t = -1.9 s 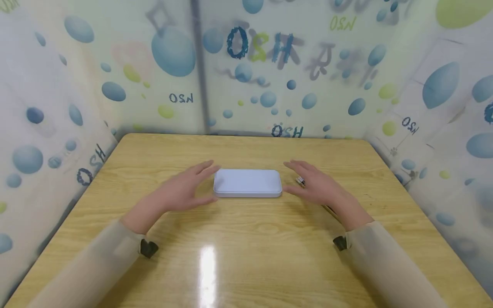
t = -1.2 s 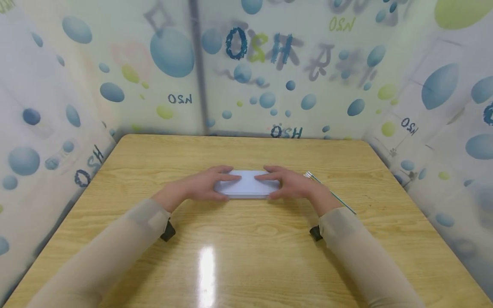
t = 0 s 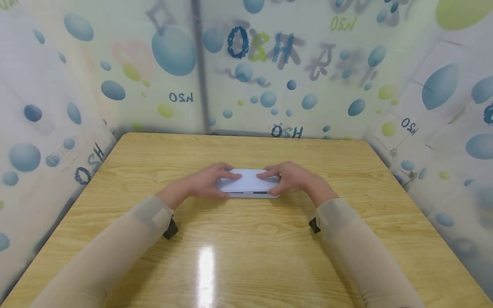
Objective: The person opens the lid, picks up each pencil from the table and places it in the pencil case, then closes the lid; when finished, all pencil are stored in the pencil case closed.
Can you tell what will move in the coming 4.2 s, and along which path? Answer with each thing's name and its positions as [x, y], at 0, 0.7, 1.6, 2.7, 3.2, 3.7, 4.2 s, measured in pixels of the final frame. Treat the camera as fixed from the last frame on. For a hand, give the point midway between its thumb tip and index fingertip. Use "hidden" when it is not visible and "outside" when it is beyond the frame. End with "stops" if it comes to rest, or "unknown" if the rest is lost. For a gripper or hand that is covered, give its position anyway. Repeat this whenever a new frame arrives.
pale blue pencil case: [248, 183] [247, 183] [247, 183] [247, 178] [247, 174] stops
left hand: [230, 187] [222, 189] [219, 178] [220, 159] [218, 148] [217, 150] [216, 159]
right hand: [258, 185] [258, 185] [273, 181] [268, 189] stops

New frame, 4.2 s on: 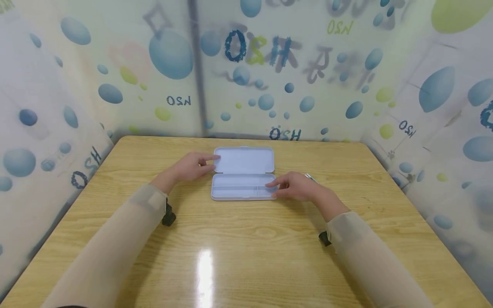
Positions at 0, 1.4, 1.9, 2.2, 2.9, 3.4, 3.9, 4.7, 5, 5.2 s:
green pencil: hidden hidden hidden hidden [331, 195] [331, 195] [332, 192] [332, 191] [332, 190] [332, 184]
left hand: [214, 162] [215, 184] stops
right hand: [266, 192] [265, 192] [265, 193] [268, 187] [322, 188] [323, 189] [325, 188] [327, 192] [328, 191] [330, 188]

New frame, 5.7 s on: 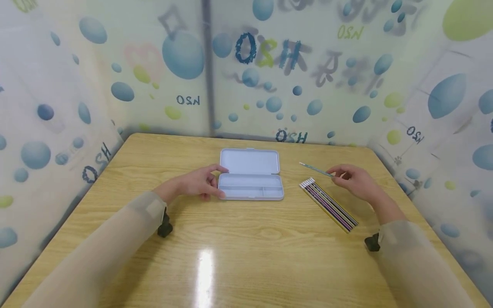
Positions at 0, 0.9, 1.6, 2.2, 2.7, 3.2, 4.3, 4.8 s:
green pencil: [324, 172] [278, 174] [253, 182] stops
right hand: [325, 176] [278, 175] [255, 182] [248, 183] [250, 182] [277, 178] [326, 192] [326, 192]

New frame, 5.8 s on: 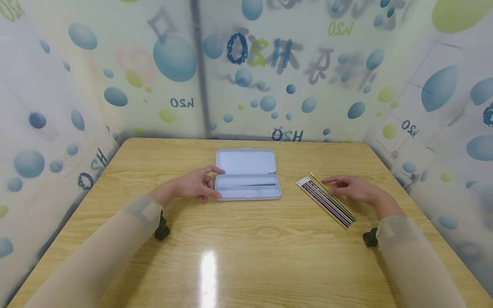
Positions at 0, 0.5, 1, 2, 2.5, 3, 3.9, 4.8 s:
yellow pencil: [333, 192] [334, 191] [333, 187] [311, 169] [289, 167] [263, 173] [246, 184] [248, 179]
right hand: [322, 187] [324, 186] [327, 184] [306, 170] [286, 169] [262, 175] [246, 182] [312, 182]

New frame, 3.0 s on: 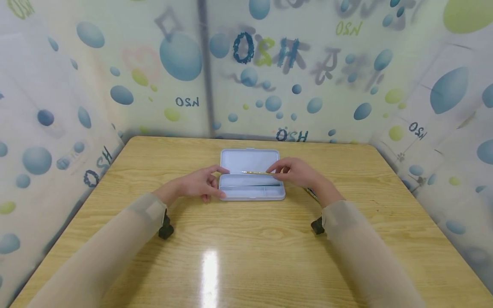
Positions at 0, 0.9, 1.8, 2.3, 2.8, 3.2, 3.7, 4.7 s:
yellow pencil: [268, 174] [251, 184] [252, 180] stops
black patterned pencil: [336, 199] [336, 199] [336, 199] [336, 199] [336, 199] [336, 200] [337, 198] [342, 190]
right hand: [266, 175] [250, 182] [316, 183] [327, 191] [327, 190] [326, 191] [327, 191] [331, 186]

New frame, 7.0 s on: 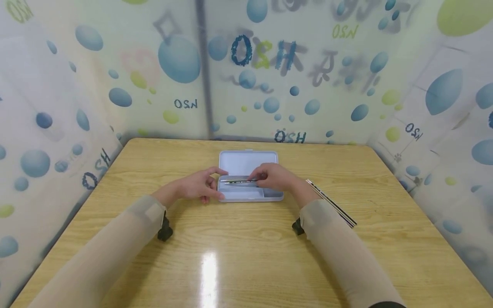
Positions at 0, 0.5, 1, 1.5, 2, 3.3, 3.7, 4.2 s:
right hand: [249, 182] [245, 183] [252, 181] [287, 181] [321, 188] [325, 191] stops

